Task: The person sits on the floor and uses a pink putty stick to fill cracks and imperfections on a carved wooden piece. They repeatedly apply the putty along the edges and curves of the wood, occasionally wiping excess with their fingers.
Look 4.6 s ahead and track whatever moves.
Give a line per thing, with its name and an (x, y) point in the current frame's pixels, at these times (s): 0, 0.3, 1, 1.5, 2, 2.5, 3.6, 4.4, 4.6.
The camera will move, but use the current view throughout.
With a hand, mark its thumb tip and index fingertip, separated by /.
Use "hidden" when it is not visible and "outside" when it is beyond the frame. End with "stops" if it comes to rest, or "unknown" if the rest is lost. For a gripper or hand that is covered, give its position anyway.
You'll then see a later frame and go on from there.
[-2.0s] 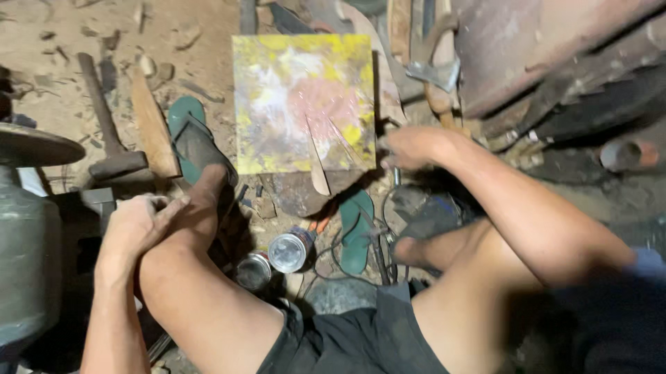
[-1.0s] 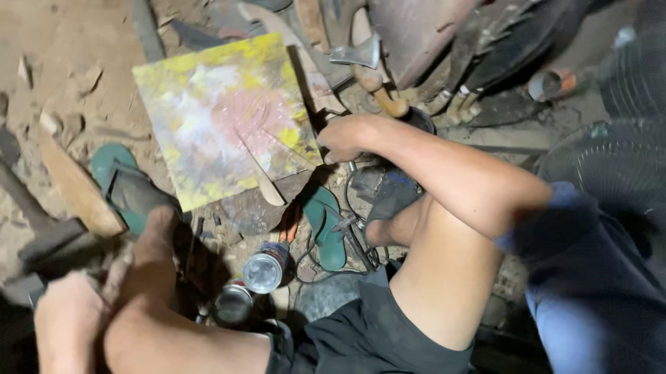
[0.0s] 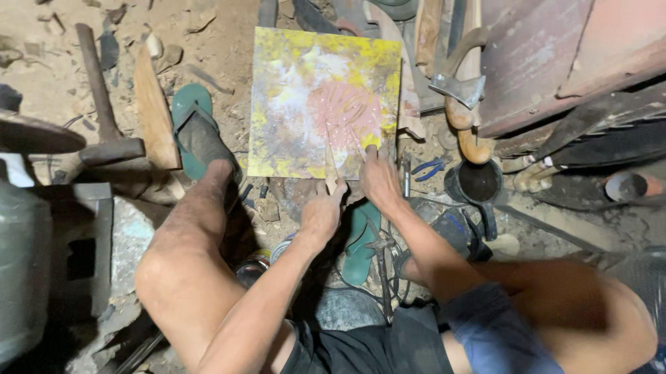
thin putty-coated stick: (361, 148) (365, 138) (382, 133) (360, 149) (393, 127) (366, 133) (364, 173) stops
flat wooden spatula: (331, 168) (330, 164) (321, 160) (322, 163) (315, 163) (314, 154) (305, 174) stops
left hand: (339, 202)/(342, 182) (334, 199)/(344, 187) (330, 192)/(330, 186) (329, 194)/(330, 186) (307, 198)/(307, 169) (309, 197)/(308, 176) (201, 166)/(198, 174) (187, 224)/(195, 230) (185, 230)/(193, 230)
right hand: (366, 164)/(372, 151) (377, 151)/(376, 149) (393, 161)/(392, 146) (375, 176)/(368, 163) (402, 149)/(402, 136) (376, 158)/(372, 146) (425, 125)/(428, 125) (502, 100)/(517, 116) (498, 110)/(507, 109)

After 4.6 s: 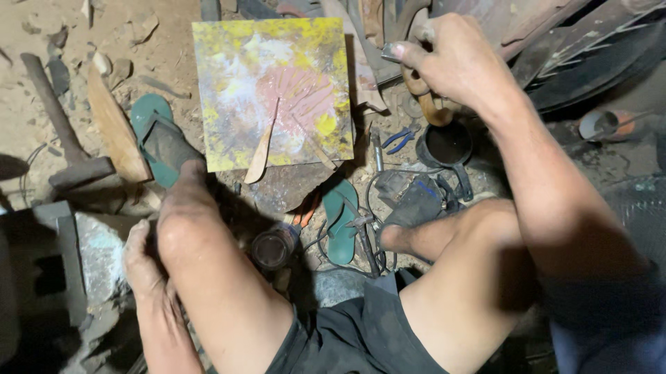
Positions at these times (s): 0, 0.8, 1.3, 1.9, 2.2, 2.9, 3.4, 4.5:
left hand: (142, 223)/(150, 222) (153, 207)/(162, 217) (149, 209)/(159, 204) (157, 203)/(164, 200) (144, 169)/(160, 169) (147, 146)/(208, 105) (138, 153)/(190, 106) (210, 142)/(229, 128)
right hand: (399, 48)/(411, 47) (425, 30)/(440, 26) (409, 31)/(417, 37) (355, 34)/(349, 51) (289, 128)/(272, 99) (249, 190)/(206, 166) (259, 206)/(187, 172) (255, 194)/(222, 170)

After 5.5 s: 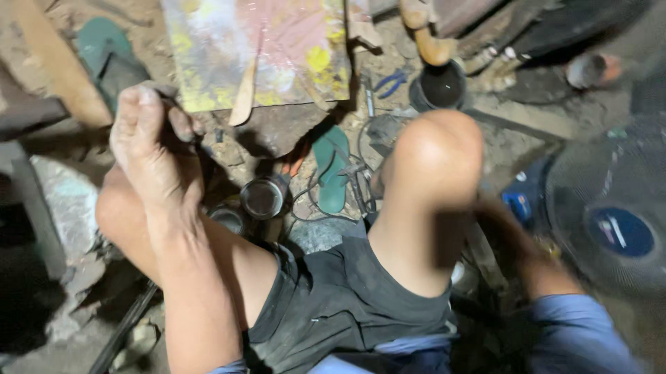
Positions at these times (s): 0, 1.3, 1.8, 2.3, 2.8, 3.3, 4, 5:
thin putty-coated stick: (311, 90) (311, 90) hidden hidden hidden hidden hidden (306, 77)
long carved wooden piece: hidden (541, 231) (249, 7) outside outside (162, 11) (221, 8) (98, 104)
left hand: (139, 85)/(158, 98) (204, 44)/(224, 34) (227, 48)/(303, 21) (54, 59)/outside (95, 68)/outside (84, 86)/(223, 4) (161, 104)/(292, 70) (11, 107)/(99, 42)
right hand: (454, 156)/(450, 170) (490, 60)/(491, 65) outside outside outside outside outside (309, 92)/(314, 72)

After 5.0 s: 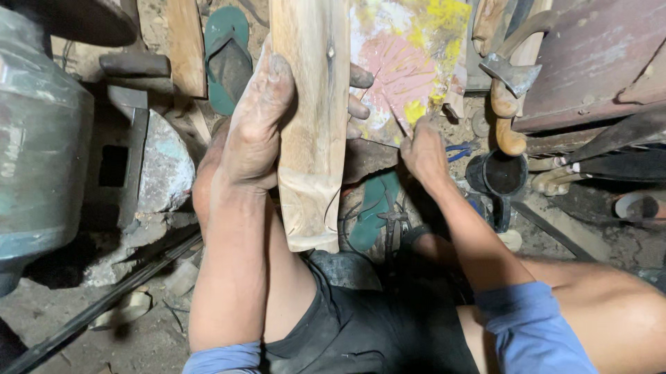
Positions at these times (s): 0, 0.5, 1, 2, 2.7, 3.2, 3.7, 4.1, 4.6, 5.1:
thin putty-coated stick: (401, 121) (398, 126) (472, 87) (451, 103) (438, 114) (472, 104) (458, 109) (460, 112) (453, 108) (461, 116)
long carved wooden piece: (313, 99) (315, 97) (363, 121) (377, 132) (368, 142) (376, 138) (379, 135) (377, 136) (378, 140) (372, 141)
left hand: (272, 80)/(329, 44) (264, 70)/(341, 47) (333, 69)/(396, 79) (349, 72)/(413, 80) (343, 71)/(404, 79) (346, 71)/(415, 87) (348, 76)/(413, 93) (347, 75)/(414, 93) (348, 76)/(413, 90) (342, 77)/(408, 89)
right hand: (407, 138)/(420, 122) (403, 141)/(406, 130) (507, 121)/(496, 108) (474, 127)/(485, 103) (498, 163)/(486, 128) (498, 134)/(508, 111) (487, 139)/(491, 116) (494, 141)/(493, 120) (480, 134)/(492, 117) (484, 144)/(494, 130)

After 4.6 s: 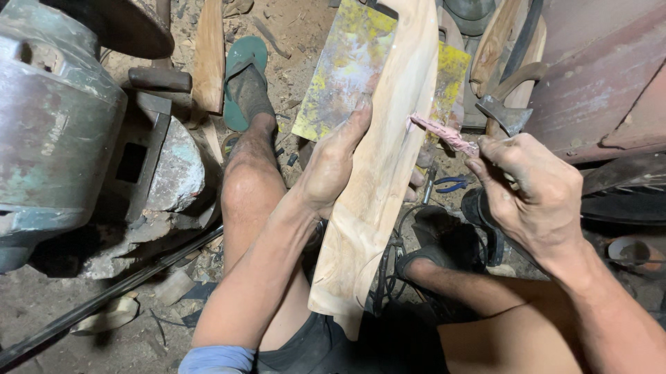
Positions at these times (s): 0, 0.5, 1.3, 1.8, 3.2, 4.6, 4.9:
thin putty-coated stick: (450, 137) (456, 145) (438, 145) (447, 141) (442, 147) (491, 128) (423, 200)
long carved wooden piece: (383, 161) (378, 161) (376, 164) (380, 163) (355, 142) (319, 112) (317, 85)
left hand: (361, 104)/(415, 120) (356, 105)/(411, 119) (357, 103)/(407, 109) (363, 106)/(413, 117) (304, 81)/(375, 83) (284, 78)/(370, 71) (271, 139)/(271, 142)
right hand: (473, 161)/(482, 146) (476, 169)/(484, 158) (483, 187)/(477, 163) (474, 166)/(482, 148) (428, 178)/(406, 171) (486, 180)/(473, 167) (439, 221)/(439, 194)

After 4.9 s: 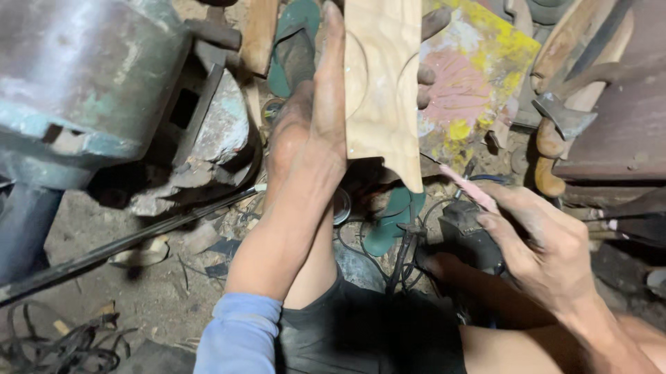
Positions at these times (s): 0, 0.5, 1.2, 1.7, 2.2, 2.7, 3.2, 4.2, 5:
thin putty-coated stick: (472, 190) (458, 187) (455, 197) (463, 195) (472, 211) (454, 195) (450, 194) (481, 205) (588, 122)
long carved wooden piece: (383, 57) (391, 77) (394, 85) (395, 85) (395, 88) (397, 91) (393, 87) (402, 91) (409, 85)
left hand: (327, 106)/(325, 110) (354, 50)/(406, 51) (356, 40)/(427, 40) (358, 35)/(435, 35) (355, 35)/(427, 33) (359, 36)/(431, 36) (357, 45)/(427, 43) (362, 38)/(435, 41) (370, 28)/(394, 35)
right hand: (485, 214)/(491, 186) (472, 213)/(480, 183) (478, 215)/(483, 187) (482, 217)/(482, 188) (482, 230)/(481, 201) (472, 213)/(478, 185) (487, 215)/(479, 184) (496, 229)/(488, 202) (558, 159)/(557, 154)

